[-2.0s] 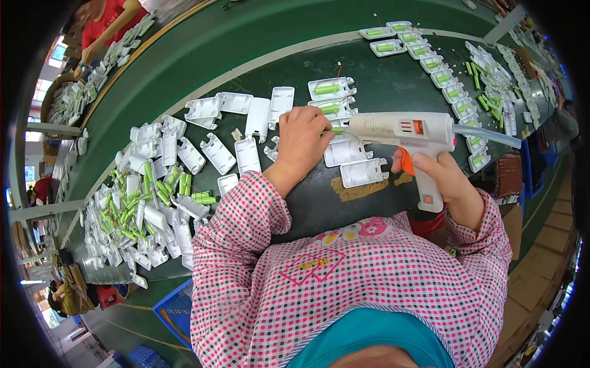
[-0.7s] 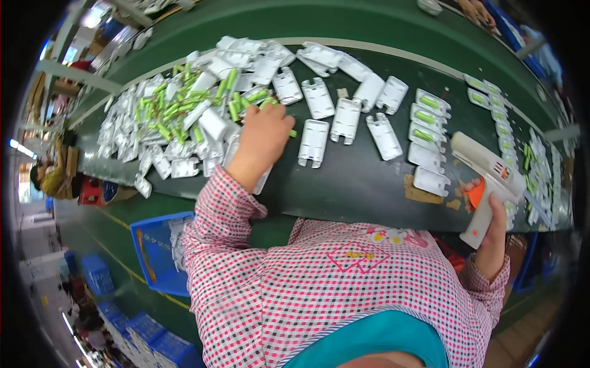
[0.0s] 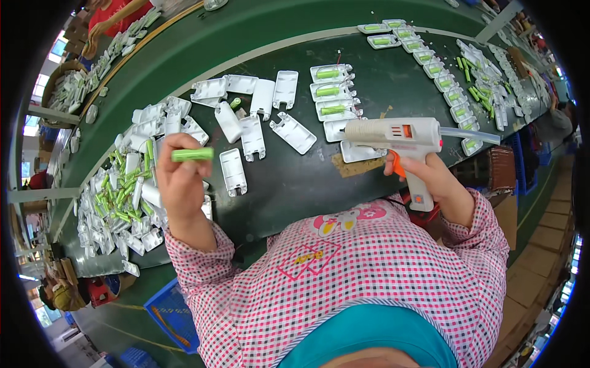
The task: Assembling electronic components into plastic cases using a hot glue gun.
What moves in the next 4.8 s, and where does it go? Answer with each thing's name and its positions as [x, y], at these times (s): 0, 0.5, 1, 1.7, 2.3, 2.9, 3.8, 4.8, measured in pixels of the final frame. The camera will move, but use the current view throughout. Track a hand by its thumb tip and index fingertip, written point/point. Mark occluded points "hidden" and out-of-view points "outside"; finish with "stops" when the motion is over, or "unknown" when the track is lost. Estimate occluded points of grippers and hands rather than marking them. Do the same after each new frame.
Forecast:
white hot glue gun: [402, 142] [407, 144] [413, 146] [410, 149] [424, 219] [416, 146] [418, 170] [428, 175]
green battery with wires: [193, 155] [327, 135] [338, 132] stops
green battery with wires: hidden hidden hidden hidden hidden hidden [327, 170] [358, 153]
left hand: [208, 159]/[205, 144] [326, 140]/[323, 128] [333, 136]/[332, 129] [344, 139]/[344, 104] unknown
right hand: [403, 160]/[389, 152] [405, 164]/[397, 156] [415, 165]/[399, 153] [409, 168]/[398, 165] [414, 174]/[401, 162] [419, 171]/[402, 158] [416, 192]/[407, 183] [429, 198]/[416, 177]

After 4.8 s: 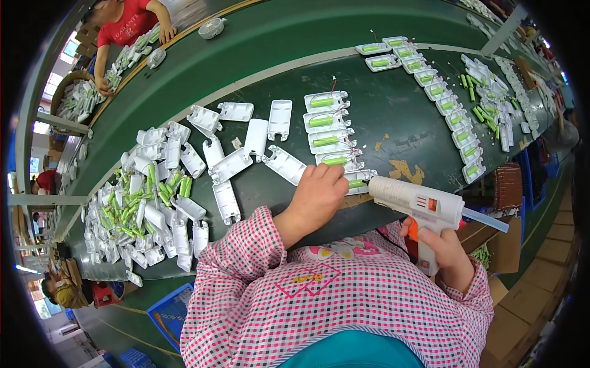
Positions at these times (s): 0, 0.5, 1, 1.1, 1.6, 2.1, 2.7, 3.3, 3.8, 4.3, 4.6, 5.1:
white hot glue gun: [423, 208] [423, 207] [422, 203] [421, 202] [419, 203] [417, 202] [416, 205] [418, 205] [421, 205] [423, 206] [428, 195] [438, 197]
left hand: [342, 192]/[342, 185] [346, 195]/[343, 180] [343, 186]/[339, 182] [345, 187]/[341, 181] [345, 188]/[344, 183] [346, 187]/[343, 182] outside unknown
right hand: [421, 233]/[410, 209] [421, 231]/[411, 215] [420, 227]/[410, 215] [420, 227]/[410, 215] [418, 227]/[406, 215] [414, 224]/[404, 214] [416, 230]/[403, 218] [417, 229]/[404, 219] [424, 235]/[408, 219] [422, 235]/[409, 220] [424, 226]/[409, 212] [438, 221]/[418, 204]

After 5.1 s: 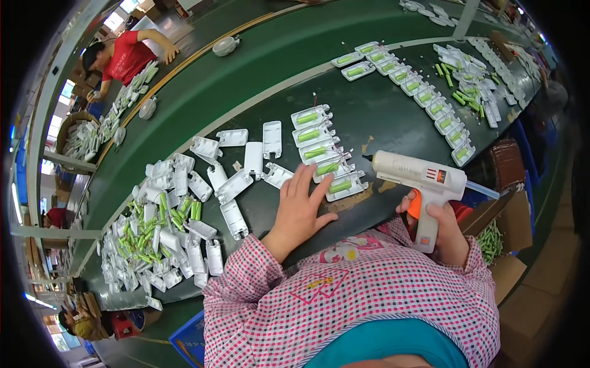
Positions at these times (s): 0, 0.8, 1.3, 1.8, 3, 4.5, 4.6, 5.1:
white hot glue gun: [427, 182] [442, 164] [464, 156] [461, 155] [469, 160] [457, 155] stops
green battery with wires: [314, 153] [346, 136] hidden hidden [367, 77] stops
green battery with wires: [326, 168] [351, 152] hidden hidden [380, 87] stops
green battery with wires: [339, 187] [361, 173] [388, 123] [390, 102] stops
white case with green battery: [310, 117] [310, 117] [310, 117] [310, 117] [395, 131] [406, 110] stops
white case with green battery: [313, 134] [313, 134] [313, 134] [313, 134] [398, 149] [414, 126] stops
white plastic case: [319, 152] [349, 134] [369, 92] [373, 77] stops
white plastic case: [331, 167] [356, 151] [386, 111] [388, 91] [381, 86] stops
white plastic case: [345, 186] [366, 171] [393, 122] [395, 101] stops
left hand: [333, 216]/[335, 185] [365, 190]/[365, 137] [396, 136]/[387, 90] [391, 113]/[382, 78] [382, 136]/[378, 135] [340, 78]/[339, 81] [334, 74]/[335, 75] [331, 73]/[335, 66]
right hand: [430, 204]/[410, 194] [444, 185]/[425, 174] [462, 177]/[447, 161] [459, 175]/[445, 160] [469, 178]/[458, 163] [458, 174]/[445, 159] stops

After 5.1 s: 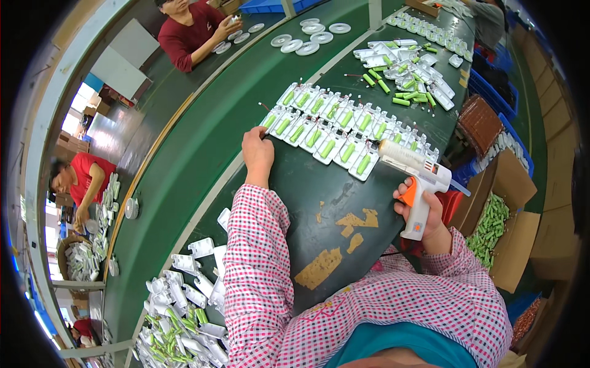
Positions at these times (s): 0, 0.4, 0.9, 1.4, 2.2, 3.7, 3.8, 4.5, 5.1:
white hot glue gun: [419, 171] [420, 168] [405, 179] [391, 184] [388, 181] [311, 157] [309, 159] [273, 159] [259, 183]
white plastic case: [224, 219] [224, 219] [239, 242] [270, 238] [261, 246] stops
white plastic case: [265, 242] [265, 242] [268, 248] [284, 249] [273, 261] stops
white plastic case: [220, 259] [220, 259] [220, 259] [220, 259] [223, 236] [254, 228] stops
white plastic case: [220, 292] [220, 292] [220, 292] [220, 292] [220, 292] [220, 292] [220, 292] [252, 211] [254, 211]
white plastic case: [201, 247] [201, 247] [201, 247] [201, 247] [201, 247] [213, 220] [214, 218] [244, 195] [241, 199]
left hand: [263, 140]/[263, 129] [250, 194]/[246, 175] [283, 241]/[261, 223] [285, 235]/[288, 230] [237, 234]/[221, 217] [224, 226]/[222, 219] [225, 223]/[219, 218] [242, 208]/[243, 201] [212, 298]/[207, 300]
right hand: [427, 192]/[408, 182] [429, 188]/[411, 175] [417, 200]/[395, 186] [407, 204]/[386, 190] [405, 200]/[382, 189] [326, 174]/[309, 175] [323, 175]/[307, 177] [276, 177]/[272, 176] [259, 195]/[266, 200]

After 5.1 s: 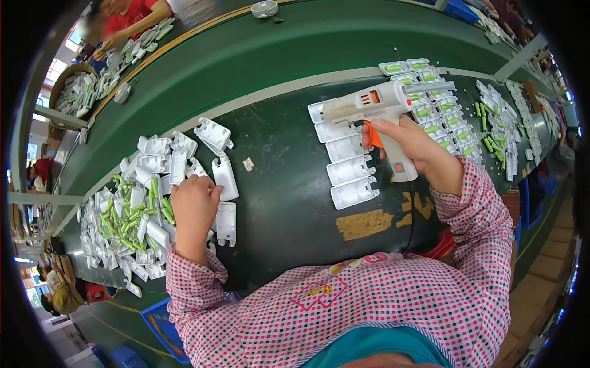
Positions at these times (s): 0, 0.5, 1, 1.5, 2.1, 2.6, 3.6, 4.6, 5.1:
white hot glue gun: [376, 110] [378, 107] [384, 106] [392, 109] [393, 113] [389, 110] [401, 124] [391, 131] [404, 133]
green battery with wires: hidden [189, 190] [207, 179] [293, 123] [327, 111] stops
green battery with wires: hidden hidden [223, 201] [223, 201] [223, 201] [223, 201] [223, 201] [305, 135] [333, 129]
left hand: [219, 190]/[211, 189] [239, 198]/[238, 192] [210, 183]/[204, 173] [289, 130]/[287, 117] [322, 114]/[319, 107] [322, 112]/[318, 108] [207, 203]/[203, 199] [304, 143]/[298, 133] [326, 132]/[324, 127]
right hand: [373, 120]/[365, 129] [375, 122]/[372, 130] [388, 118]/[376, 125] [394, 120]/[380, 127] [392, 126]/[379, 131] [389, 123]/[379, 129] [410, 152]/[388, 140] [391, 153]/[382, 152] [405, 154]/[390, 149]

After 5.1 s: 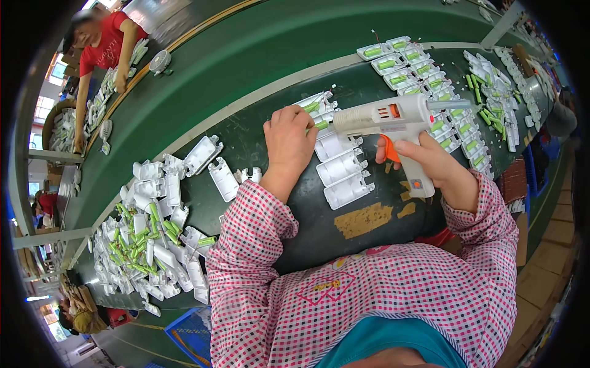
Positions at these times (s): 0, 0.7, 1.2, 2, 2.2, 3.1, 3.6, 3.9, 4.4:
white hot glue gun: [392, 121] [387, 125] [398, 126] [389, 143] [395, 142] [401, 140] [402, 147] [415, 147] [413, 152]
green battery with wires: [206, 241] [206, 241] [206, 241] [295, 212] [291, 202] [337, 143] [331, 145] [323, 155] [323, 155]
left hand: [313, 130]/[310, 125] [308, 132]/[308, 127] [207, 237]/[203, 233] [291, 217]/[291, 208] [288, 205]/[287, 196] [327, 149]/[325, 144] [319, 158]/[319, 145] [225, 208]/[219, 205] [185, 216]/[180, 213]
right hand: [395, 142]/[380, 139] [388, 148]/[378, 146] [413, 142]/[392, 140] [394, 166]/[383, 161] [397, 167]/[388, 161] [405, 164]/[390, 157] [404, 170]/[394, 168] [424, 168]/[405, 160] [425, 178]/[403, 165]

